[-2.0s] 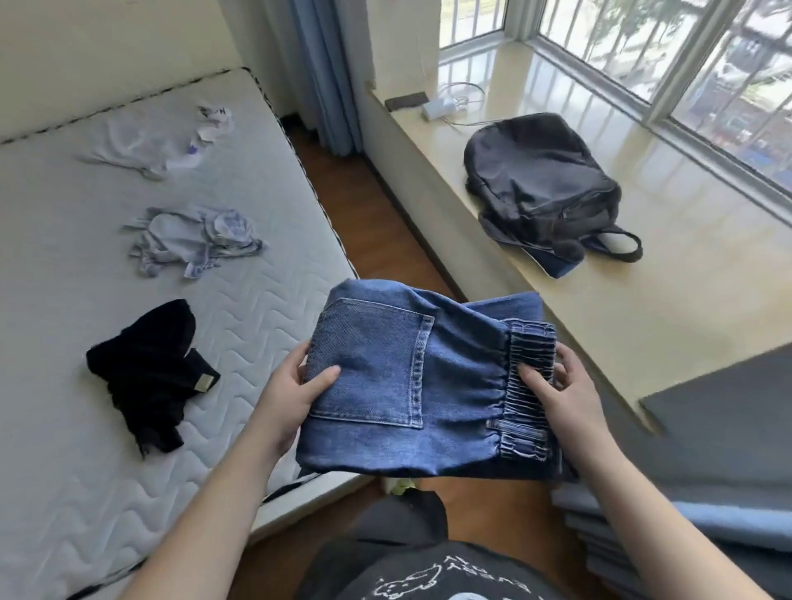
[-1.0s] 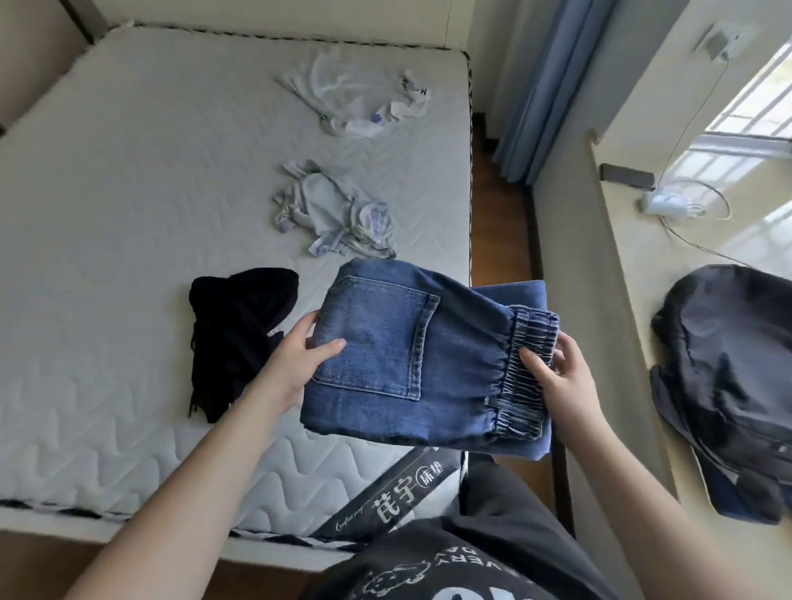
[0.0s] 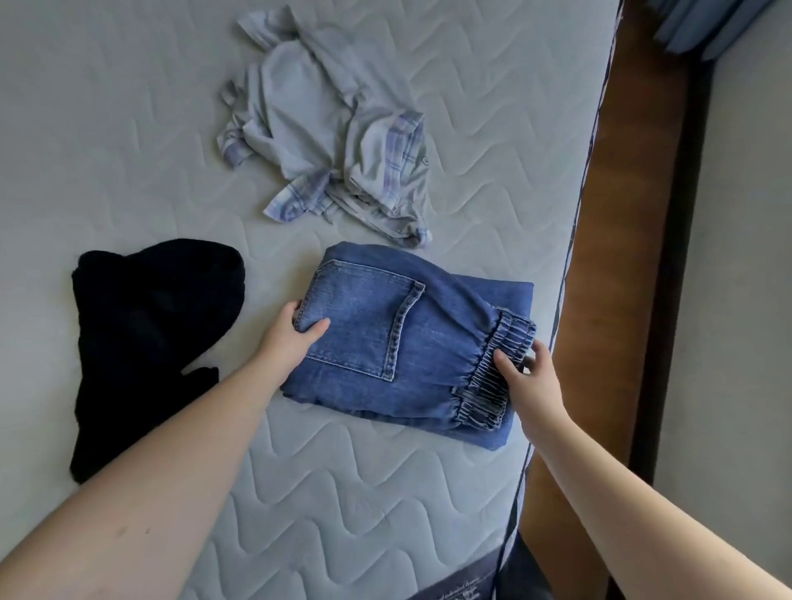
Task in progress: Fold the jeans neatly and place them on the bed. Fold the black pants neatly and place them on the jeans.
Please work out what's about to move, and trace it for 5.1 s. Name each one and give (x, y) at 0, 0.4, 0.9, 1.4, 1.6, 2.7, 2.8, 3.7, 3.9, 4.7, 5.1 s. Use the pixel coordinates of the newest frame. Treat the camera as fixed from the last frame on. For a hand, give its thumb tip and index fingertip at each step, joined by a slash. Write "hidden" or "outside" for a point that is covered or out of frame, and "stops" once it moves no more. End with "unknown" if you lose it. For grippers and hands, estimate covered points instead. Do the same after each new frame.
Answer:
left hand: (330, 318)/(313, 308) (326, 367)/(310, 337) (323, 383)/(304, 369) (300, 357)/(276, 330) (346, 301)/(346, 267) (391, 304)/(391, 270) (384, 305)/(381, 268) (332, 391)/(331, 359) (270, 431)/(265, 393) (127, 500)/(55, 492) (122, 483)/(128, 478)
right hand: (496, 350)/(516, 338) (458, 386)/(502, 368) (457, 414)/(500, 384) (496, 421)/(533, 385) (480, 355)/(509, 319) (426, 314)/(441, 280) (440, 320)/(457, 285) (433, 356)/(447, 316) (387, 389)/(393, 348) (201, 475)/(177, 441) (192, 451)/(182, 433)

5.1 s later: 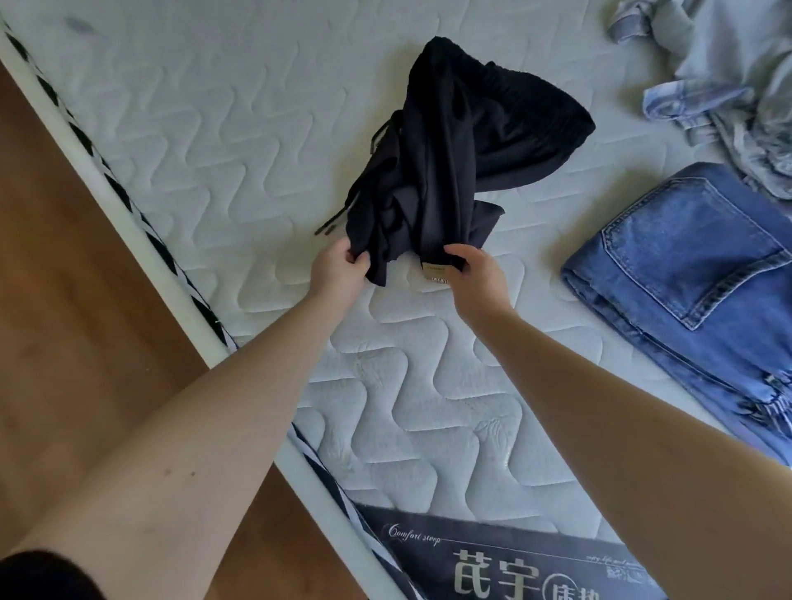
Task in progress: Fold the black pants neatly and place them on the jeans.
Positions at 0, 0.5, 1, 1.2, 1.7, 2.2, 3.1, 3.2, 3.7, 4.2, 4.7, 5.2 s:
black shorts with drawstring: (448, 155) (457, 251) (470, 317) (488, 360) (465, 425) (281, 365) (373, 255) (370, 231) (258, 76) outside outside (278, 22)
left hand: (365, 255)/(365, 256) (397, 391)/(396, 390) (390, 456)/(390, 466) (389, 492)/(390, 478) (301, 465)/(315, 425) (63, 159)/(106, 97) unknown
right hand: (454, 266)/(447, 245) (495, 409)/(482, 379) (518, 512)/(513, 460) (565, 596)/(554, 523) outside (415, 527)/(357, 546) (778, 212)/(543, 288) outside/(478, 196) outside unknown

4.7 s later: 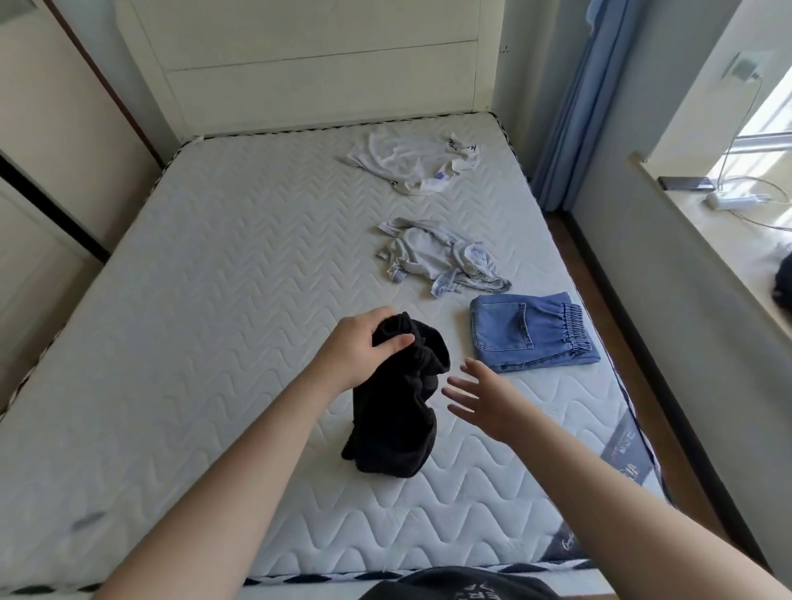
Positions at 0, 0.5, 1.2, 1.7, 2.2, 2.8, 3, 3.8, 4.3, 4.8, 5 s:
black shorts with drawstring: (396, 396) (415, 388) (413, 349) (439, 372) (442, 414) (392, 394) (373, 361) (299, 232) (352, 366) (368, 407) (372, 410)
left hand: (411, 334)/(397, 335) (404, 333)/(390, 318) (316, 278)/(324, 273) (370, 346)/(353, 344) (342, 431)/(350, 425) (298, 384)/(315, 375) (274, 327)/(288, 322) (205, 175)/(229, 174) (270, 421)/(290, 406) (301, 509)/(317, 491) (309, 519)/(323, 502)
right hand: (461, 363)/(452, 368) (483, 379)/(472, 370) (504, 298)/(496, 294) (498, 336)/(509, 344) (540, 411)/(531, 408) (460, 405)/(456, 374) (435, 335)/(437, 322) (384, 200)/(385, 187) (412, 438)/(410, 424) (415, 513)/(426, 499) (408, 520)/(424, 497)

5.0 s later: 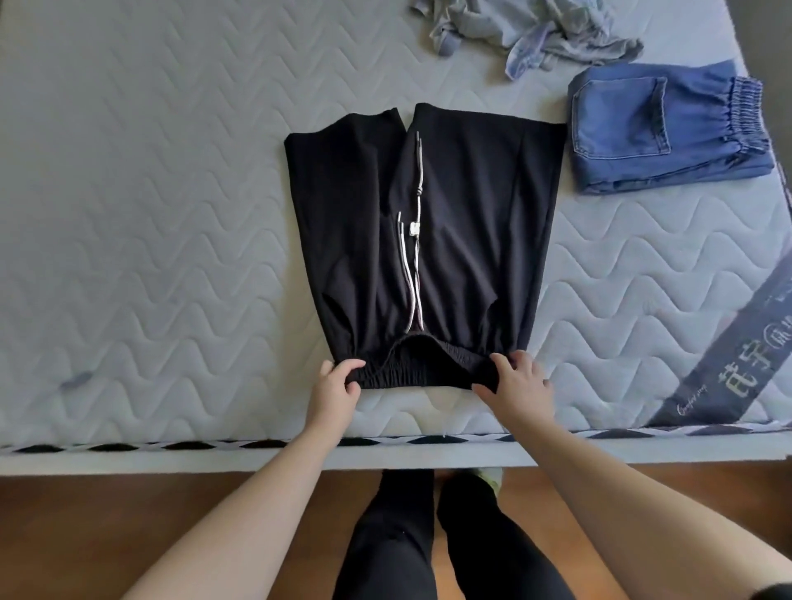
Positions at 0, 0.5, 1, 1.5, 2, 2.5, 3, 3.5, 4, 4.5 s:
black shorts with drawstring: (423, 247) (436, 266) (434, 266) (432, 266) (434, 268) (432, 267) (392, 261) (382, 262) (381, 260) (361, 249)
left hand: (346, 384)/(362, 364) (354, 406)/(375, 382) (376, 387)/(362, 394) (374, 407)/(376, 386) (418, 422)/(434, 413) (429, 421)/(433, 415) (325, 394)/(335, 391) (342, 376)/(350, 396) (355, 389)/(351, 369) (288, 349)/(297, 345)
right hand: (476, 384)/(495, 357) (537, 415)/(523, 389) (502, 393)/(531, 391) (513, 404)/(518, 398) (520, 391)/(523, 397) (516, 384)/(522, 381) (373, 381)/(376, 364) (373, 409)/(356, 386) (417, 328)/(419, 315) (397, 282)/(393, 285)

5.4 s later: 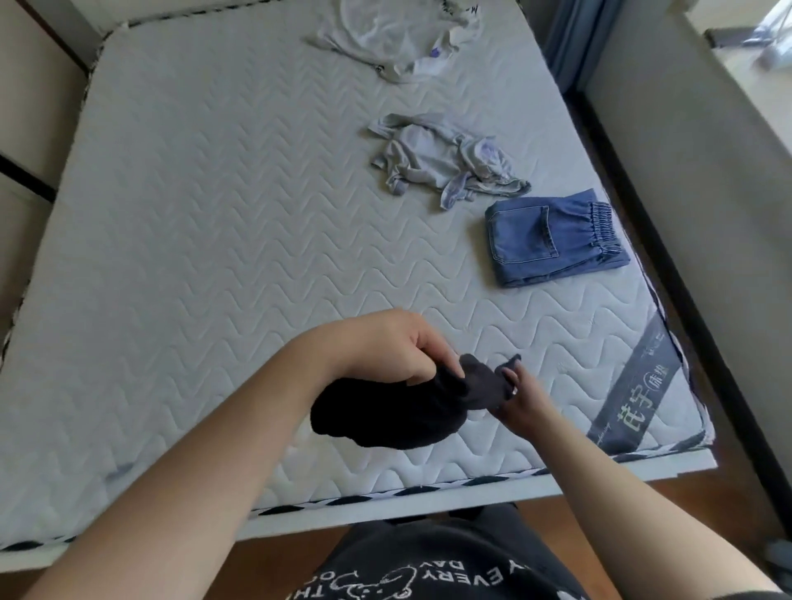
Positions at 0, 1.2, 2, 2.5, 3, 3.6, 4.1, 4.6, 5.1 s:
black shorts with drawstring: (402, 406) (427, 327) (397, 348) (406, 366) (306, 370) (273, 283) (341, 351) (343, 352) (341, 359)
left hand: (413, 369)/(466, 381) (361, 299)/(362, 339) (228, 352)/(277, 316) (228, 364)/(257, 336) (138, 372)/(171, 347) (134, 310)/(153, 278) (228, 428)/(248, 401) (246, 403)/(241, 406) (232, 404)/(223, 401)
right hand: (507, 361)/(496, 366) (477, 345)/(454, 381) (525, 339)/(525, 340) (548, 329)/(547, 331) (471, 350)/(461, 356) (414, 266)/(415, 266) (433, 393)/(438, 392) (425, 377)/(438, 382) (431, 384)/(439, 396)

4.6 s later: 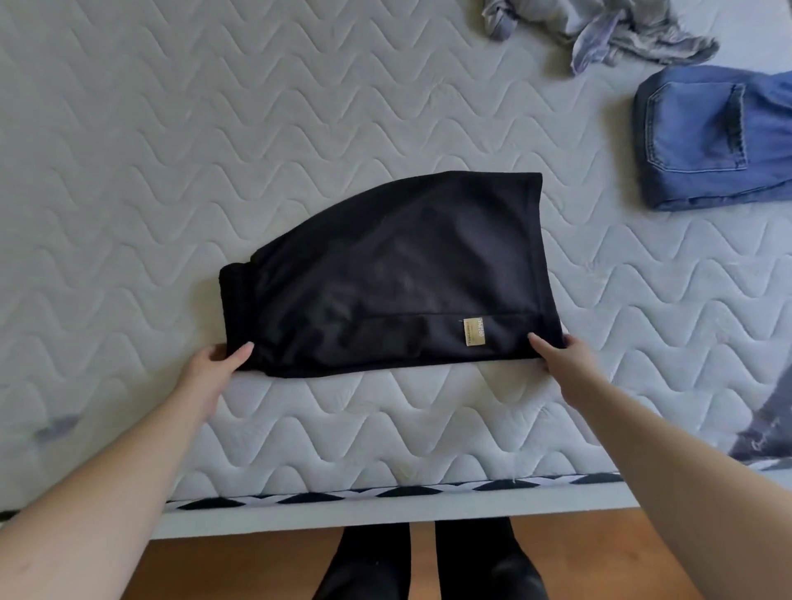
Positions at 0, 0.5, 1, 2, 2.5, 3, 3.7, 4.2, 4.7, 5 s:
black shorts with drawstring: (402, 282) (402, 292) (393, 315) (400, 314) (399, 314) (432, 320) (412, 310) (409, 311) (413, 309) (407, 317)
left hand: (253, 345)/(243, 347) (232, 345)/(217, 339) (233, 374)/(193, 361) (512, 386)/(510, 372) (535, 401)/(539, 389) (450, 264)/(457, 255) (393, 222)/(403, 219) (449, 234)/(451, 216) (432, 254)/(446, 250) (423, 261)/(439, 251)
right hand: (529, 332)/(540, 339) (541, 344)/(547, 361) (538, 387)/(554, 378) (549, 408)/(529, 390) (563, 419)/(545, 408) (555, 291)/(558, 275) (528, 250)/(518, 239) (505, 266)/(499, 254) (515, 240)/(510, 249) (492, 247)/(490, 234)

